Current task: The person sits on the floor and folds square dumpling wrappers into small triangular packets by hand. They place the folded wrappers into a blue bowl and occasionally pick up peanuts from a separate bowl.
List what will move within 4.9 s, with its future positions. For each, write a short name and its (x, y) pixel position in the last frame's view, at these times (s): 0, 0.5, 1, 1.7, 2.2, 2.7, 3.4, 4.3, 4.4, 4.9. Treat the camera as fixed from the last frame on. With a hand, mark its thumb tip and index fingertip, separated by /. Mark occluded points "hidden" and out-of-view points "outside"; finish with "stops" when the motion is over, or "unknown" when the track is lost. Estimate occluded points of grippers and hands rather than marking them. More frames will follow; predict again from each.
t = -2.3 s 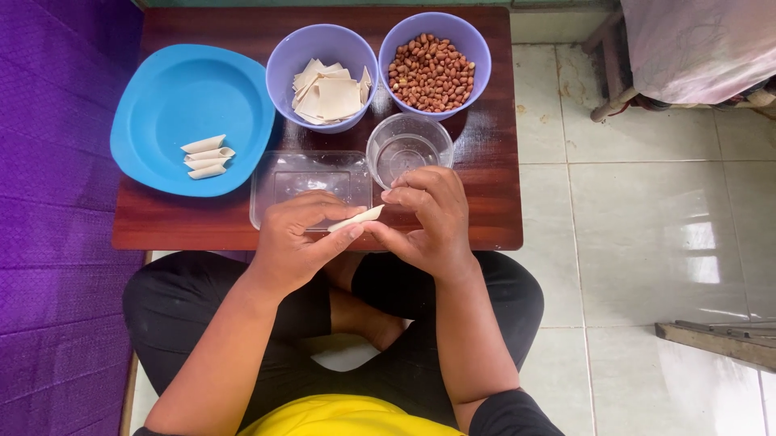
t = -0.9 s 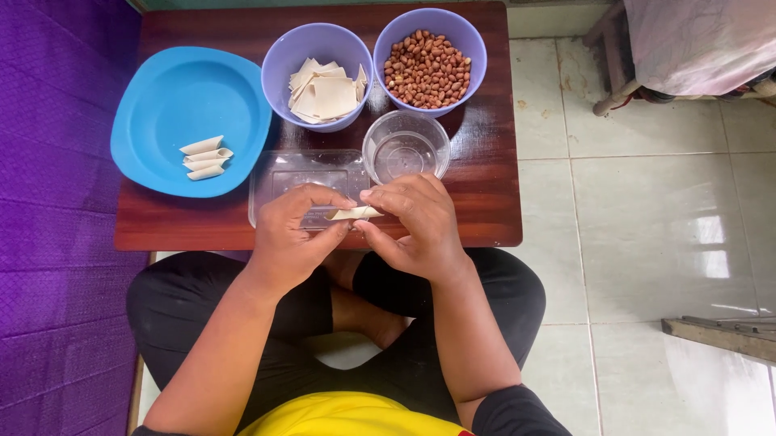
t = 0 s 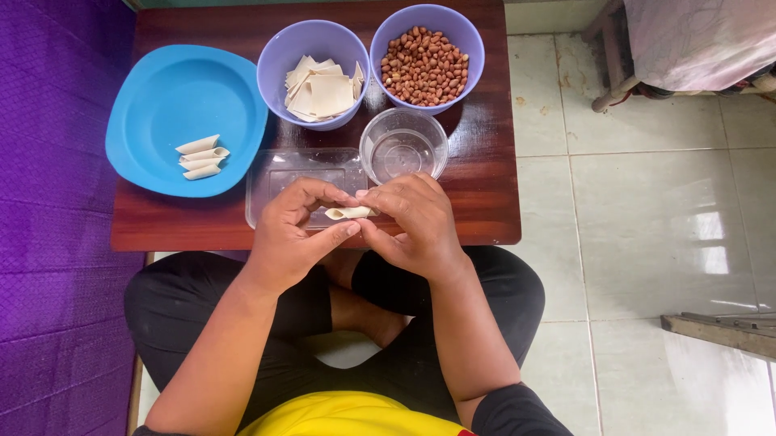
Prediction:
left hand: (357, 228)/(343, 198) (351, 221)/(348, 199) (345, 216)/(347, 203) (339, 213)/(346, 207) (345, 211)/(342, 204) (352, 215)/(346, 209) (346, 212)/(352, 213) (346, 217)/(349, 205) (347, 218)/(351, 206) (352, 219)/(348, 209)
right hand: (357, 215)/(358, 196) (356, 215)/(356, 198) (354, 216)/(355, 200) (351, 215)/(352, 204) (352, 216)/(351, 204) (352, 215)/(351, 203) (351, 216)/(349, 210) stops

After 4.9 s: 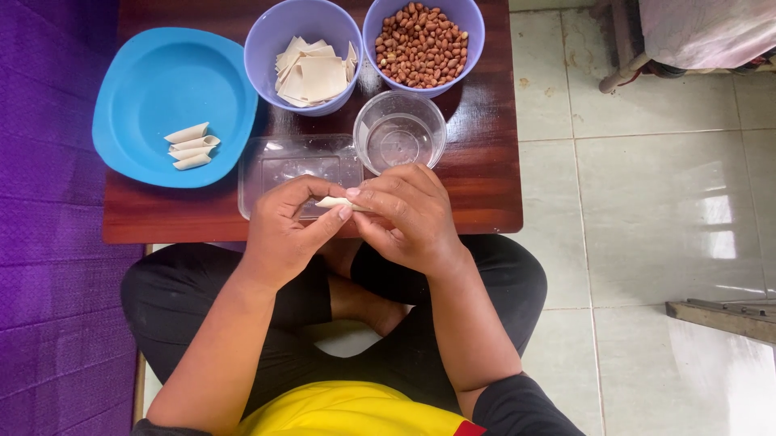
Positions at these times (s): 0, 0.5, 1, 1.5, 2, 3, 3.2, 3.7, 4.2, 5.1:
rolled dumpling wrapper: (339, 203) (340, 206) (339, 205) (336, 205) (338, 206) (279, 269) (235, 285) (179, 274) (114, 147) (159, 107)
left hand: (348, 208)/(343, 198) (351, 212)/(346, 203) (352, 214)/(346, 204) (350, 211)/(344, 204) (350, 212)/(343, 205) (261, 281)/(251, 255) (228, 295)/(215, 273) (165, 286)/(158, 272) (101, 156)/(97, 145) (149, 114)/(153, 108)
right hand: (351, 204)/(349, 198) (353, 206)/(347, 202) (355, 207)/(348, 203) (352, 205)/(345, 202) (351, 206)/(340, 197) (277, 276)/(273, 266) (231, 294)/(230, 283) (182, 278)/(181, 274) (123, 147)/(100, 146) (158, 101)/(149, 96)

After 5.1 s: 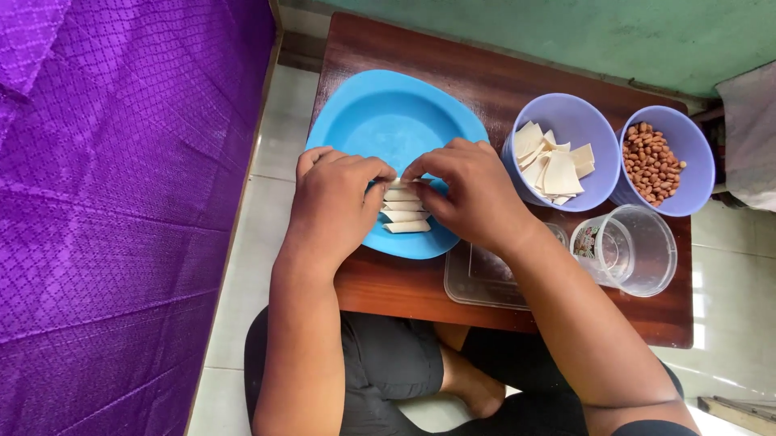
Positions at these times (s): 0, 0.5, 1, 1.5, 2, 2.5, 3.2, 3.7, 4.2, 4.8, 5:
left hand: (379, 186)/(391, 183) (377, 184)/(388, 183) (378, 184)/(386, 180) (404, 222)/(396, 184) (401, 225)/(398, 193) (403, 223)/(396, 193) (402, 226)/(400, 174) (403, 228)/(398, 173) (403, 240)/(398, 183) (466, 258)/(498, 217) (508, 297)/(537, 262)
right hand: (415, 184)/(409, 178) (411, 184)/(406, 181) (424, 185)/(405, 185) (420, 215)/(401, 168) (419, 228)/(394, 172) (419, 230)/(397, 173) (419, 228)/(417, 172) (416, 231)/(416, 175) (425, 246)/(425, 185) (488, 334)/(489, 275) (553, 353)/(570, 300)

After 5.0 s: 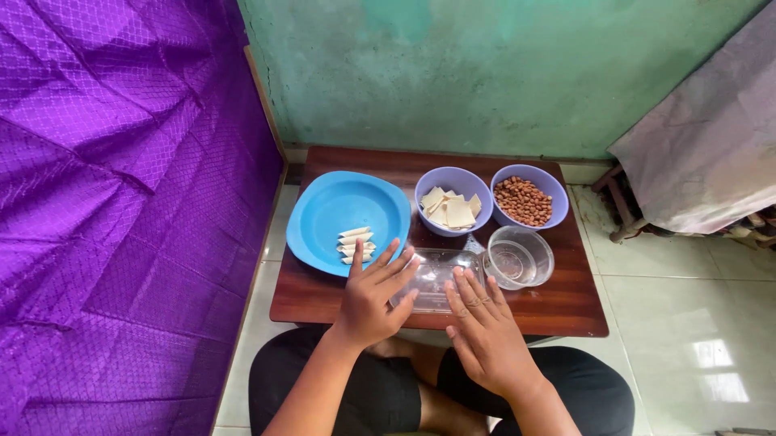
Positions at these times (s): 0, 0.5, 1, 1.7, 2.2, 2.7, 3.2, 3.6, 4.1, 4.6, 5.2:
flat square dumpling wrapper: hidden hidden hidden hidden hidden hidden (462, 221) (487, 249) (494, 274) (501, 278) (507, 274)
left hand: (412, 292)/(419, 263) (444, 378)/(454, 349) (487, 372)/(496, 340) (475, 271)/(474, 245) (459, 235)/(444, 209) (465, 227)/(447, 212) (454, 231)/(456, 217) (468, 254)/(481, 236) (476, 276)/(465, 242) (491, 285)/(490, 268) (477, 277)/(489, 261)
right hand: (452, 330)/(445, 283) (551, 369)/(547, 349) (590, 366)/(590, 357) (569, 306)/(563, 288) (553, 302)/(550, 277) (514, 292)/(521, 253) (461, 279)/(468, 249) (477, 277)/(491, 243) (505, 269)/(515, 256) (516, 266)/(524, 258) (506, 289)/(512, 254)

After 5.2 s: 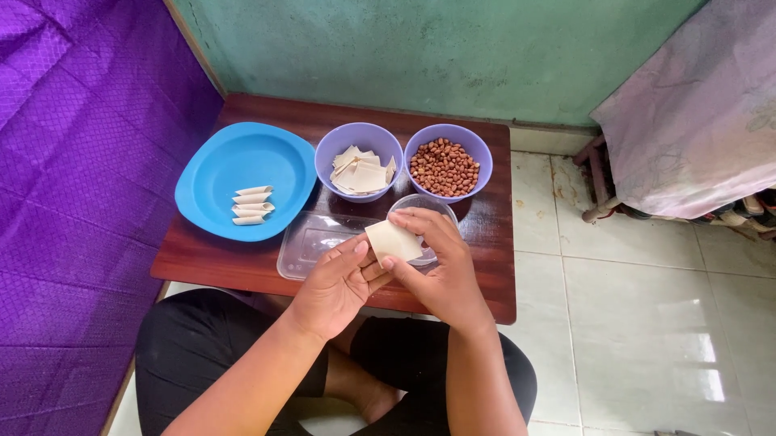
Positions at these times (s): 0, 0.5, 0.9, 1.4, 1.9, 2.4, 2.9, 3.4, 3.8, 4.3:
flat square dumpling wrapper: (393, 241) (391, 247) (382, 237) (372, 235) (384, 236) (409, 216) (395, 216) (404, 225) (408, 232) (398, 223)
left hand: (362, 243)/(386, 227) (310, 223)/(403, 229) (287, 217)/(395, 212) (300, 273)/(379, 208) (410, 328)/(378, 223) (424, 314)/(407, 229) (425, 314)/(410, 227) (426, 319)/(412, 233) (430, 326)/(417, 240) (431, 326)/(414, 239)
right hand: (382, 257)/(389, 217) (375, 271)/(380, 219) (371, 286)/(383, 211) (358, 313)/(371, 222) (445, 282)/(383, 211) (486, 216)/(407, 191) (476, 229)/(390, 201) (484, 226)/(398, 198) (485, 227)/(401, 199) (477, 228)/(400, 200)

